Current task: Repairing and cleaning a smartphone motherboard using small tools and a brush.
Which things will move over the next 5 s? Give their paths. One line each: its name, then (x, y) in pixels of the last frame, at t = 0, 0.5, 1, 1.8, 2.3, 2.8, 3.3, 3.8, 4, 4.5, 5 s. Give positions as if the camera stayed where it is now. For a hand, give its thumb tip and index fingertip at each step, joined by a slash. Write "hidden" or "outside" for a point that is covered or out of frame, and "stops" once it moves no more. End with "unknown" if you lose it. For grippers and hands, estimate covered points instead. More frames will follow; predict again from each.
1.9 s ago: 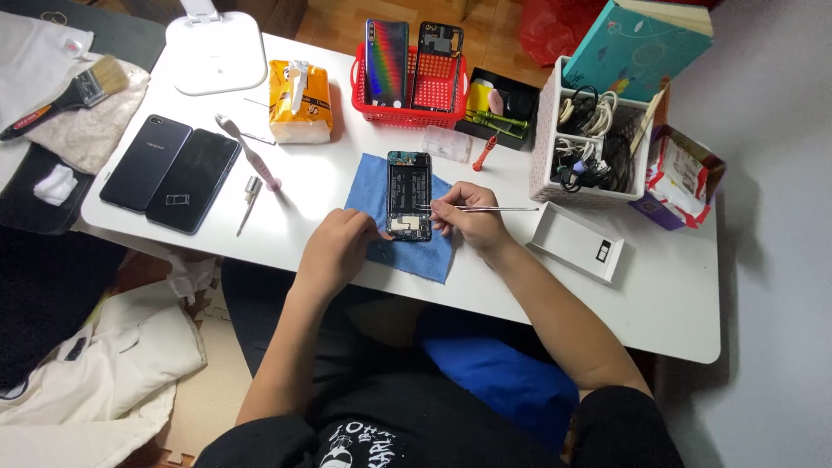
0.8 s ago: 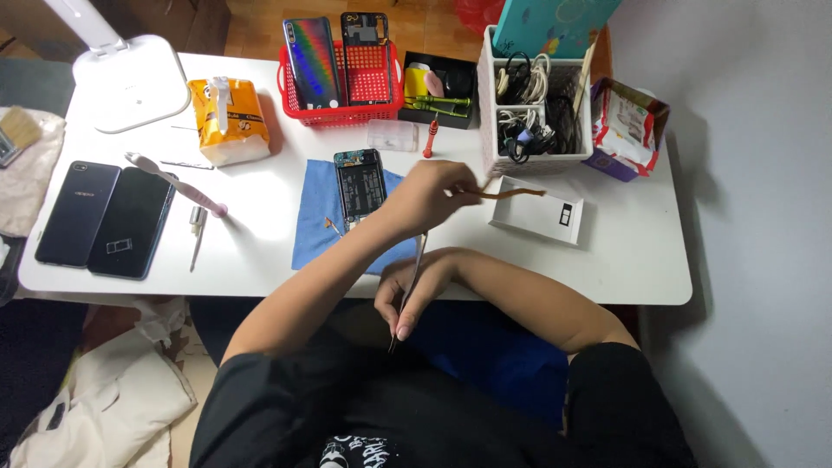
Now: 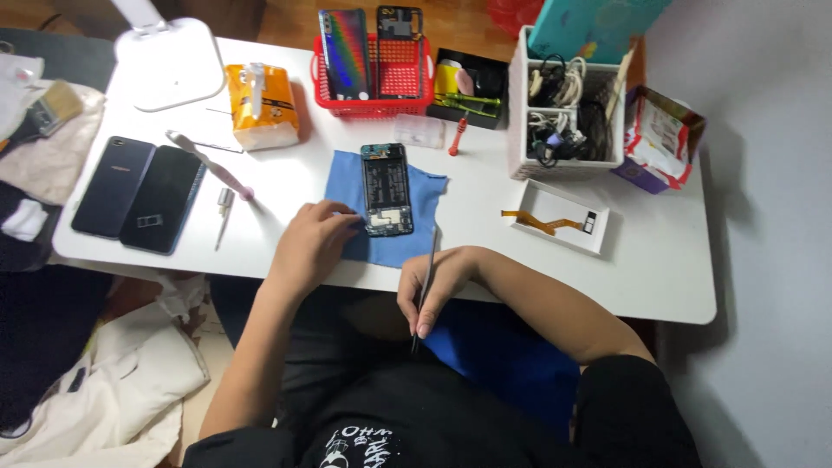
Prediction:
metal tweezers: (425, 286) (423, 285) (430, 305) (421, 302) (418, 302) (450, 203) (435, 171) stops
left hand: (349, 226)/(358, 221) (343, 219)/(346, 218) (518, 219)/(519, 212) (381, 170)/(377, 157) (382, 161)/(381, 156) (377, 158)/(371, 135) (372, 167)/(364, 145) stops
right hand: (419, 340)/(415, 334) (412, 340)/(411, 332) (440, 362)/(431, 352) (419, 356)/(415, 346) (410, 353)/(407, 345) (416, 183)/(409, 210) (416, 144)/(413, 161) (400, 150)/(403, 166) stops

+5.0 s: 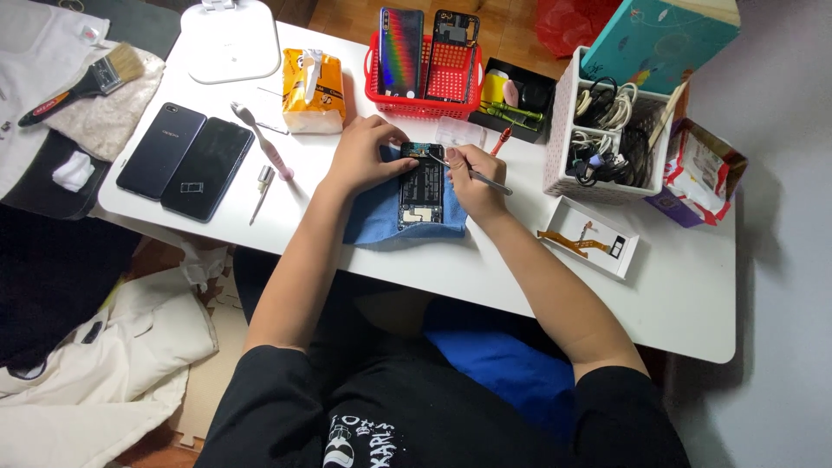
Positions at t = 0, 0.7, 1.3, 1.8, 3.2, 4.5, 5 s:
small green circuit board: (420, 151) (420, 151) (420, 151) (419, 146) (587, 278) (586, 250) (587, 252)
left hand: (414, 161)/(406, 141) (413, 162)/(407, 140) (415, 161)/(410, 139) (415, 160)/(410, 139) (570, 286)/(586, 265) (558, 235)/(555, 229) (562, 241)/(554, 238)

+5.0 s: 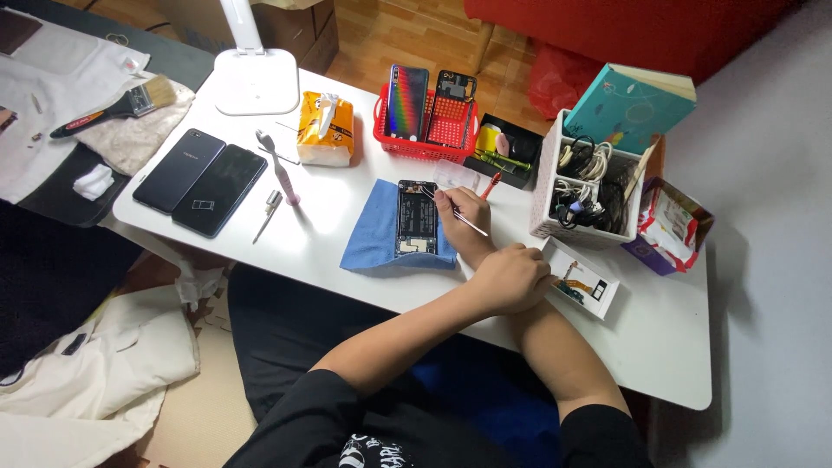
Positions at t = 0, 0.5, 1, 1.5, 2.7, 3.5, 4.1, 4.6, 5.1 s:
left hand: (546, 279)/(539, 277) (543, 279)/(533, 284) (471, 295)/(479, 283) (428, 285)/(434, 259) (424, 276)/(424, 259) (439, 304)/(447, 300) (434, 308)/(439, 299) (421, 298)/(417, 297) (420, 298)/(411, 299)
right hand: (438, 192)/(441, 208) (440, 191)/(441, 207) (457, 186)/(444, 200) (452, 185)/(442, 203) (450, 184)/(440, 201) (448, 186)/(439, 202) (446, 185)/(437, 201) (449, 186)/(439, 201) (453, 185)/(442, 200)

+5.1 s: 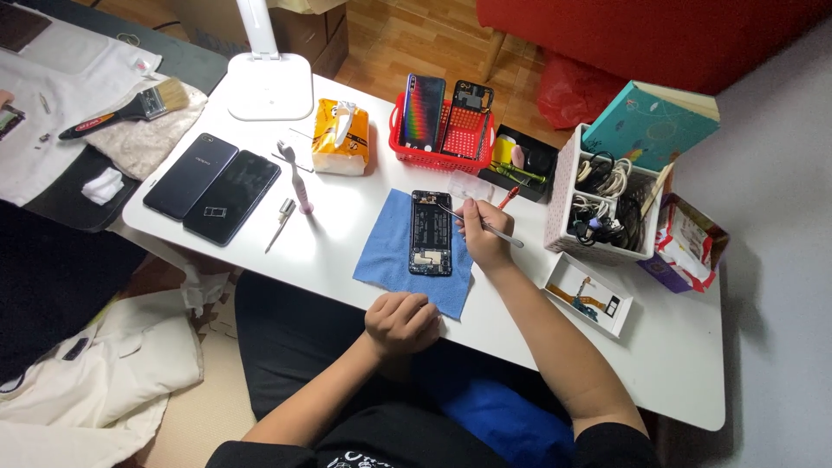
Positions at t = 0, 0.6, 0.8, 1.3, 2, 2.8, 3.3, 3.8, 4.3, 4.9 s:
opened smartphone chassis: (430, 233) (430, 233) (430, 233) (431, 229) (421, 209) stops
metal tweezers: (480, 225) (477, 224) (476, 223) (476, 233) (465, 242) (460, 250) (461, 250) (461, 252) stops
left hand: (437, 314)/(428, 315) (435, 315)/(428, 311) (441, 319)/(438, 291) (449, 316)/(436, 274) (443, 289)/(404, 245) (428, 278)/(400, 241) (426, 278)/(409, 247) stops
right hand: (471, 199)/(458, 214) (467, 199)/(455, 214) (466, 200)/(455, 215) (460, 207)/(451, 221) (444, 220)/(439, 233) (438, 227)/(435, 240) (438, 226)/(436, 241) (439, 230)/(435, 244) stops

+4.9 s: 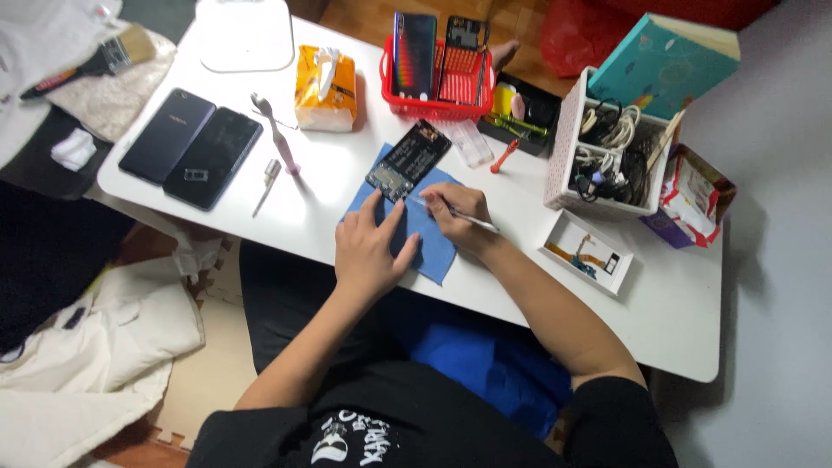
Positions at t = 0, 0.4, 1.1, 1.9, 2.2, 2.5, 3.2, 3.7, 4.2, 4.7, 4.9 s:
left hand: (417, 234)/(401, 203) (415, 233)/(400, 205) (415, 235)/(403, 209) (415, 236)/(403, 208) (415, 236)/(403, 208) (416, 236)/(404, 208) (397, 215)/(383, 215) (393, 211)/(378, 217) (391, 207)/(375, 201) (397, 214)/(391, 194) (398, 216)/(393, 192)
right hand: (425, 187)/(423, 200) (423, 191)/(422, 203) (421, 194)/(419, 207) (423, 192)/(420, 204) (421, 191)/(419, 205) (416, 194)/(414, 204) (418, 198)/(414, 207) (415, 196)/(412, 205) (415, 201)/(410, 207) (417, 194)/(414, 201) (422, 187)/(418, 197)

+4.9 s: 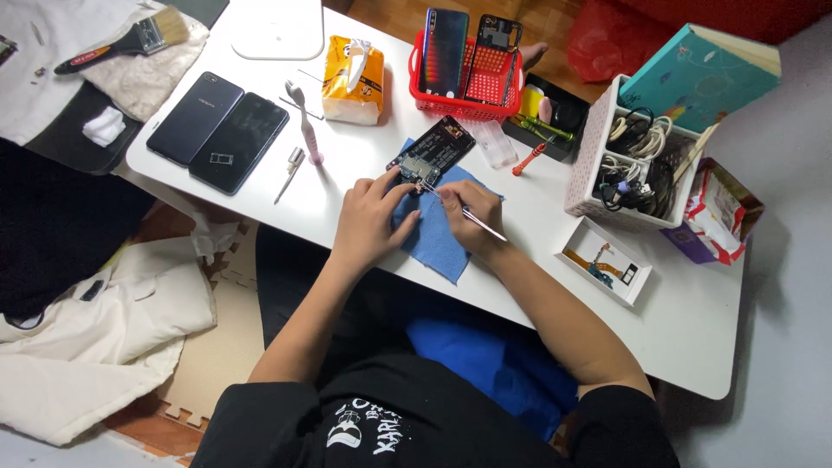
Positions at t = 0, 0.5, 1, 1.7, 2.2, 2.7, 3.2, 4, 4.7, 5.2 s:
metal tweezers: (464, 212) (477, 204) (493, 201) (480, 211) (470, 217) (470, 213) (455, 215) (441, 227) (448, 224) (444, 231)
phone motherboard with silver shields: (417, 170) (425, 175) (425, 177) (425, 178) (421, 181) (414, 183) (417, 188) (420, 184) stops
left hand: (417, 212)/(413, 189) (419, 223)/(420, 198) (422, 224)/(424, 186) (420, 227)/(422, 203) (417, 211)/(412, 172) (410, 214)/(416, 198) (409, 214)/(411, 207) stops
right hand: (443, 185)/(438, 195) (460, 173)/(450, 183) (481, 168)/(466, 181) (465, 179)/(455, 194) (449, 193)/(441, 200) (448, 187)/(444, 197) (429, 198)/(426, 206) (414, 212)/(423, 212) (421, 206)/(428, 213) (417, 208)/(432, 213)

